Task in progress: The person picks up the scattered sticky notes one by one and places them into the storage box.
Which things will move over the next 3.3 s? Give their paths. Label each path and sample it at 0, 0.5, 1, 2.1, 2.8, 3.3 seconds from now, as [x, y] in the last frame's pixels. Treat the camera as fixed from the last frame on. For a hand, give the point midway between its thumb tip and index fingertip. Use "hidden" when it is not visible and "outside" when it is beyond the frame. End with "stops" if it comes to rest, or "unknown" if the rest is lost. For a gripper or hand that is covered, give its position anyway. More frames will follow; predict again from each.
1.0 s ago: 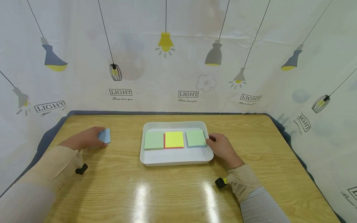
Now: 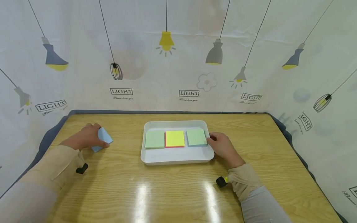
light blue sticky note pad: [103, 139] [100, 142] [111, 132] [173, 131] [175, 136] [176, 137]
left hand: [109, 135] [108, 134] [118, 123] [168, 127] [169, 134] [169, 136]

